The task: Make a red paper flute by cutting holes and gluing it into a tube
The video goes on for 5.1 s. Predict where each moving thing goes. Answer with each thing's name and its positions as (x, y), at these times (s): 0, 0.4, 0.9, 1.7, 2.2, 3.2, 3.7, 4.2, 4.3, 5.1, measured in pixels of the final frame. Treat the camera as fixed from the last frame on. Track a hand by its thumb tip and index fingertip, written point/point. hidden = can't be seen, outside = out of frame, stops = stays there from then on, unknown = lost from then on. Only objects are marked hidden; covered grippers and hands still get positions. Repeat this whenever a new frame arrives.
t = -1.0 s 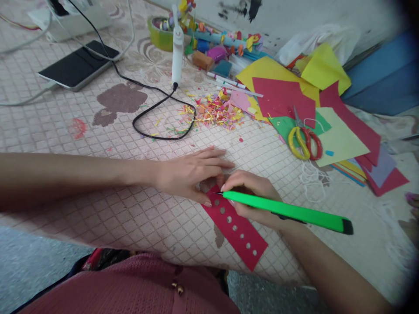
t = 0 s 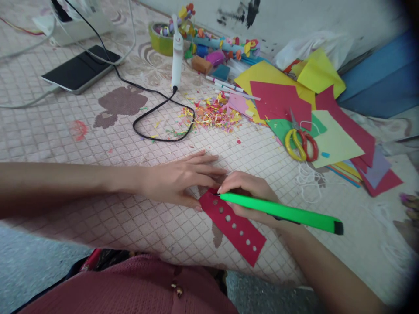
red paper strip with holes: (233, 225) (233, 225) (233, 224) (236, 219) (236, 217) (227, 207) (225, 206) (225, 206) (225, 207) (225, 203)
left hand: (203, 210)/(220, 193) (190, 223)/(207, 207) (190, 236)/(218, 215) (190, 229)/(217, 213) (190, 232)/(218, 213) (188, 233)/(216, 212) (189, 230)/(218, 211) (188, 228)/(218, 213) (188, 226)/(218, 213) (188, 226)/(215, 210)

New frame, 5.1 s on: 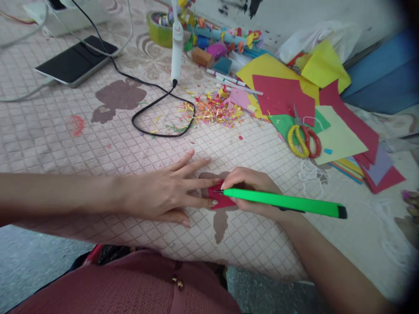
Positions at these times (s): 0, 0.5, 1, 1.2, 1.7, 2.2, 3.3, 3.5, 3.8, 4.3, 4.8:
red paper strip with holes: (226, 200) (226, 199) (229, 183) (228, 182) (229, 177) (231, 175) (232, 172) stops
green utility knife: (283, 201) (285, 202) (286, 204) (287, 205) (287, 203) (290, 208) (291, 207) (292, 208) (293, 206) (292, 207) (293, 209)
left hand: (189, 222)/(216, 207) (190, 224)/(217, 207) (194, 229)/(219, 207) (196, 229)/(218, 207) (199, 226)/(221, 207) (195, 222)/(219, 208) (195, 219)/(222, 207) (195, 218)/(223, 208) (202, 221)/(225, 207) (192, 221)/(221, 208) (196, 222)/(222, 207)
right hand: (228, 198)/(223, 192) (228, 194)/(224, 191) (229, 193)/(225, 192) (229, 194)/(225, 193) (230, 193)/(226, 192) (232, 194)/(227, 193) (231, 193)/(226, 193) stops

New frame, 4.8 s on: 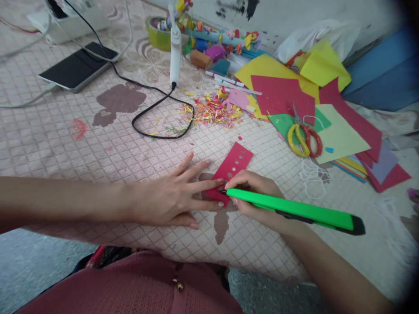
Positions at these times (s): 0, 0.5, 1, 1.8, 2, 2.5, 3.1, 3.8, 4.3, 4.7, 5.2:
red paper strip with holes: (229, 172) (228, 171) (226, 171) (226, 170) (225, 169) (222, 168) (219, 167) (218, 166) (215, 165) (214, 164) (211, 164)
left hand: (196, 223)/(222, 208) (192, 225)/(220, 209) (199, 220)/(224, 206) (192, 217)/(220, 205) (194, 218)/(221, 204) (197, 219)/(221, 203) (196, 219)/(220, 205) (191, 214)/(215, 204) (191, 211)/(217, 200) stops

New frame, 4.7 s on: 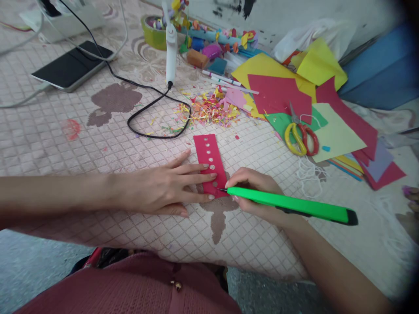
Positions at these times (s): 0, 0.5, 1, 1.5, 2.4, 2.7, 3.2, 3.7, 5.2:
red paper strip with holes: (211, 164) (208, 164) (206, 163) (204, 164) (205, 164) (201, 166) (197, 169) (195, 171) (190, 174)
left hand: (189, 213)/(213, 200) (188, 213)/(213, 200) (190, 215)/(215, 199) (191, 216)/(214, 199) (197, 198)/(226, 182) (193, 211)/(224, 180) (188, 216)/(218, 187) (186, 221)/(216, 197) (192, 225)/(220, 201)

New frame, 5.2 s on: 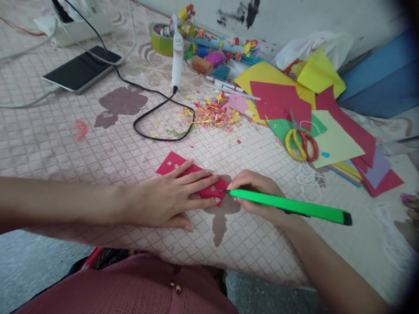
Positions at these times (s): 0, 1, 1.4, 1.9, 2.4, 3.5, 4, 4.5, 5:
green utility knife: (289, 206) (289, 204) (291, 206) (291, 209) (291, 220) (293, 219) (292, 217) stops

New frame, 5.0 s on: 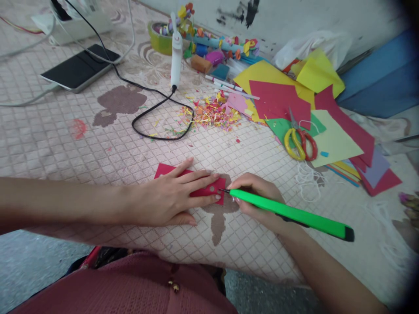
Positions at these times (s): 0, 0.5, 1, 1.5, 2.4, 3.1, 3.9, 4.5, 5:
red paper strip with holes: (191, 181) (191, 182) (191, 182) (191, 182) (191, 182) (191, 182) (208, 193) (187, 184) (187, 184)
green utility knife: (289, 213) (291, 211) (292, 213) (291, 213) (294, 211) (289, 213) (302, 200) (305, 191) (300, 178)
left hand: (196, 219)/(221, 201) (197, 219)/(221, 200) (197, 220)/(221, 200) (197, 219)/(220, 199) (196, 220)/(220, 199) (197, 220)/(223, 201) (219, 188)/(220, 189) (218, 147)/(216, 152) (192, 119)/(192, 116)
right hand: (235, 195)/(230, 192) (235, 193)/(231, 191) (236, 193)/(232, 191) (236, 193)/(231, 191) (237, 191)/(232, 190) (234, 194)/(231, 191) (247, 184)/(245, 181) (252, 177)/(251, 173) (257, 169)/(257, 164)

